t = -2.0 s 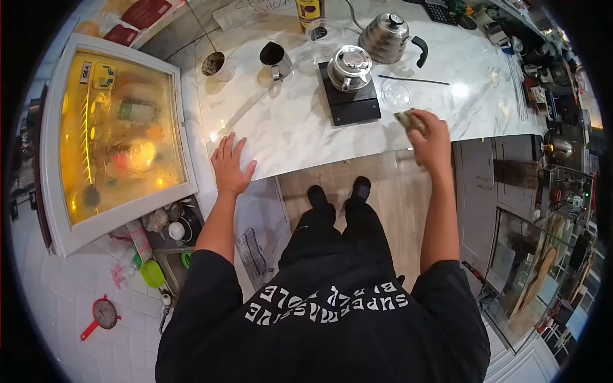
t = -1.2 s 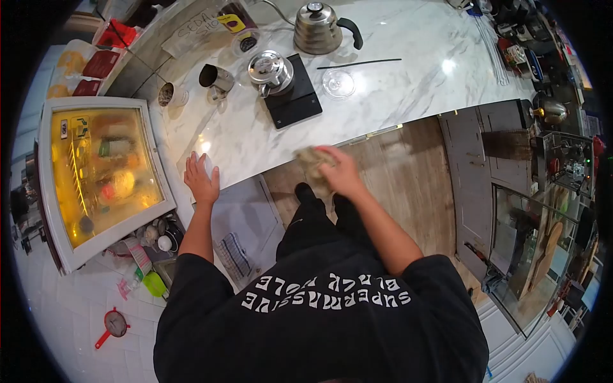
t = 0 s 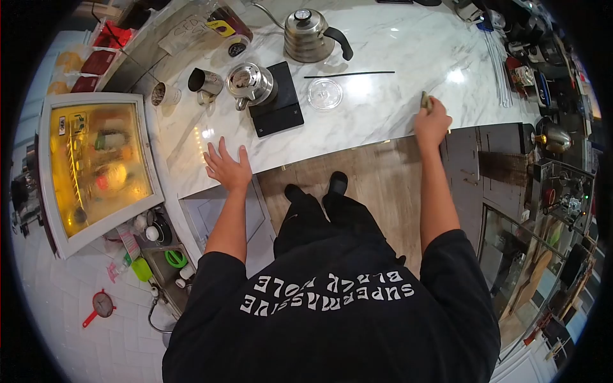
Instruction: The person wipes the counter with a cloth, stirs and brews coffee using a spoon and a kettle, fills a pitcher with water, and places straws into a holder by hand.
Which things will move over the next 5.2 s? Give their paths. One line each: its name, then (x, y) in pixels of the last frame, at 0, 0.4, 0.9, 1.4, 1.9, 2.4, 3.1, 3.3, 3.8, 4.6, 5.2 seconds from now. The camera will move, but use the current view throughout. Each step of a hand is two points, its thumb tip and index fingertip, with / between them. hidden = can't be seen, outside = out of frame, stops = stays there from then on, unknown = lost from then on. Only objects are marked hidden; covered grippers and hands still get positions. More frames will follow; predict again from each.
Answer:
olive-brown cloth: (425, 101) (311, 160) (334, 137) (197, 184) (207, 176) (220, 181) (299, 158) (349, 128) (363, 3) (321, 1) (389, 50)
left hand: (241, 149)/(220, 139) (244, 150)/(221, 139) (218, 185)/(202, 170) (194, 204)/(181, 189) (192, 206)/(179, 192) (193, 206)/(180, 192) (240, 144)/(224, 134) stops
right hand: (422, 110)/(430, 99) (316, 166)/(310, 147) (333, 146)/(337, 130) (203, 187)/(196, 175) (213, 181)/(205, 170) (216, 172)/(220, 158) (299, 153)/(293, 135) (352, 121)/(346, 104) (366, 8)/outside (331, 10)/(317, 7) (403, 60)/(388, 53)

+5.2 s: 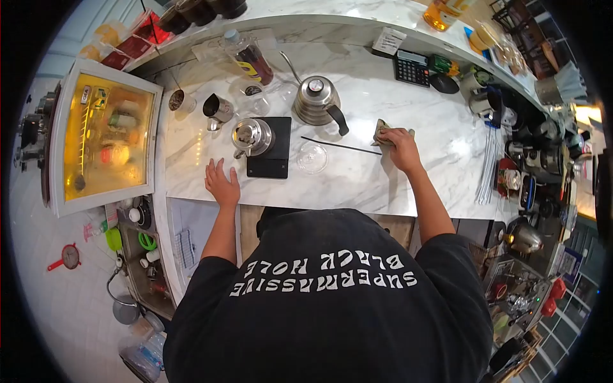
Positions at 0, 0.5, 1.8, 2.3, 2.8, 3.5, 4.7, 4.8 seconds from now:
olive-brown cloth: (384, 133) (400, 172) (307, 184) (314, 167) (336, 164) (353, 171) (301, 208) (294, 205)
round steel coffee filter lid: (248, 134) (248, 134) (248, 134) (248, 134) (247, 133) (272, 141) (290, 191) (290, 191)
left hand: (232, 169)/(221, 159) (233, 169)/(221, 159) (230, 183)/(221, 169) (247, 161)/(254, 164) (249, 151)/(259, 155) (266, 169)/(270, 169) (273, 206)/(263, 204) (272, 203)/(262, 192)
right hand: (393, 146)/(382, 137) (398, 184)/(404, 167) (313, 199)/(307, 183) (316, 178)/(317, 161) (337, 174)/(339, 155) (351, 177)/(360, 160) (300, 216)/(306, 201) (295, 212)/(299, 196)

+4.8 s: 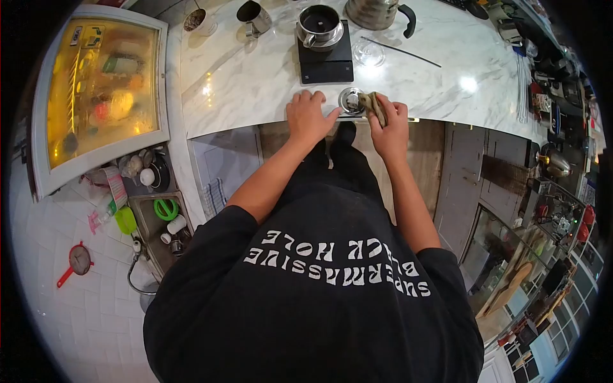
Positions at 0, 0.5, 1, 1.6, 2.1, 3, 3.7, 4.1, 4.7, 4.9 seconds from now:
olive-brown cloth: (372, 106) (356, 96) (351, 93) (358, 101) (367, 105) (351, 113) (355, 129) (362, 126) (371, 123) (372, 121)
left hand: (338, 112)/(323, 101) (336, 110)/(318, 93) (335, 107)/(311, 96) stops
right hand: (372, 115)/(378, 95) (359, 114)/(348, 97) (362, 113)/(348, 95) (369, 120)/(356, 104) (377, 125)/(365, 106) (360, 134)/(347, 125) (367, 141)/(355, 132) (373, 143)/(361, 130) (373, 137)/(362, 121) (371, 136)/(363, 120)

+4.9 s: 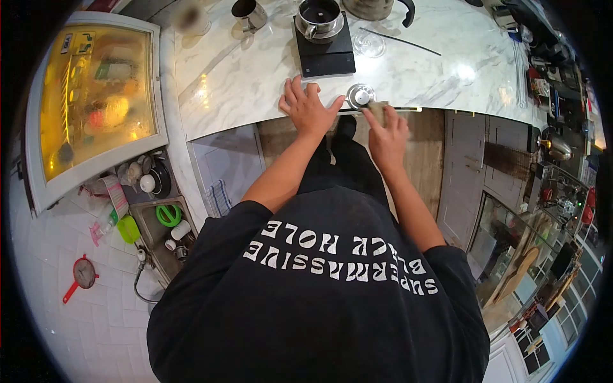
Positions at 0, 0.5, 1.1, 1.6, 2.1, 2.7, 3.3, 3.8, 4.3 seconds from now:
olive-brown cloth: (378, 111) (379, 98) (367, 93) (360, 91) (400, 70) (404, 77) stops
round steel coffee filter lid: (361, 96) (361, 96) (358, 95) (355, 94) (362, 93) (361, 91) (373, 88) (365, 8) (319, 14)
left hand: (341, 99)/(316, 90) (340, 99)/(317, 89) (340, 99)/(317, 89) (340, 99)/(317, 90) (341, 99)/(317, 89) (326, 107)/(312, 96) stops
right hand: (377, 127)/(368, 111) (378, 116)/(370, 97) (372, 111)/(361, 94) (365, 108)/(355, 93) (400, 84)/(407, 58) (367, 108)/(368, 88) (383, 94)/(381, 84) (384, 13)/(385, 5) (341, 23)/(336, 14)

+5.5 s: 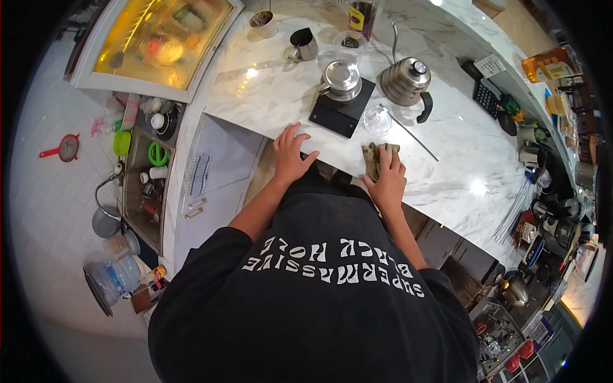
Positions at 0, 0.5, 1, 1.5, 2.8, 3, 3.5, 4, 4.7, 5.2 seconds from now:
olive-brown cloth: (377, 159) (350, 170) (227, 172) (165, 166) (174, 170) stops
round steel coffee filter lid: (342, 76) (342, 76) (342, 76) (342, 76) (342, 76) (342, 76) (343, 77) (339, 77) (380, 134) (378, 148)
left hand: (315, 152)/(308, 137) (278, 174)/(267, 163) (204, 213)/(198, 206) (180, 230)/(176, 226) (256, 165)/(253, 152) (292, 150)/(289, 136) (318, 105)/(311, 91) (320, 102)/(315, 90) (313, 125)/(305, 111) (319, 135)/(313, 121)
right hand: (367, 174)/(383, 147) (349, 174)/(358, 155) (222, 180)/(221, 160) (168, 182)/(155, 175) (323, 155)/(331, 145) (356, 143)/(365, 134) (343, 96)/(346, 60) (340, 94)/(338, 56) (373, 148)/(383, 129) (369, 162)/(385, 141)

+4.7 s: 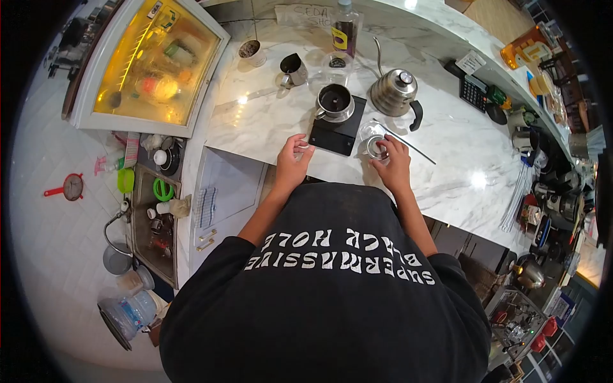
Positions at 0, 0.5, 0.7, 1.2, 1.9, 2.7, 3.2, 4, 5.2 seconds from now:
round steel coffee filter lid: (377, 147) (377, 161) (377, 159) (377, 160) hidden hidden (375, 159) stops
paper cup with coffee grounds: (251, 52) (251, 52) (251, 52) (251, 52) (251, 52) (253, 53) (245, 72) (255, 101) (285, 117)
long metal bar spoon: (252, 19) (252, 19) (252, 19) (252, 19) (252, 19) (259, 17) (259, 45) (293, 101) (385, 109)
left hand: (313, 148)/(304, 135) (320, 157)/(313, 144) (318, 159)/(311, 147) (301, 153)/(295, 142) (241, 112)/(237, 104) (256, 65)/(242, 46) (248, 82)/(238, 60) (258, 115)/(245, 77) (296, 130)/(274, 108)
right hand: (372, 162)/(379, 142) (370, 176)/(382, 154) (369, 176)/(383, 152) (366, 172)/(388, 148) (278, 49)/(291, 38) (252, 22)/(260, 24) (251, 50)/(253, 54) (285, 96)/(283, 96) (377, 103)/(369, 104)

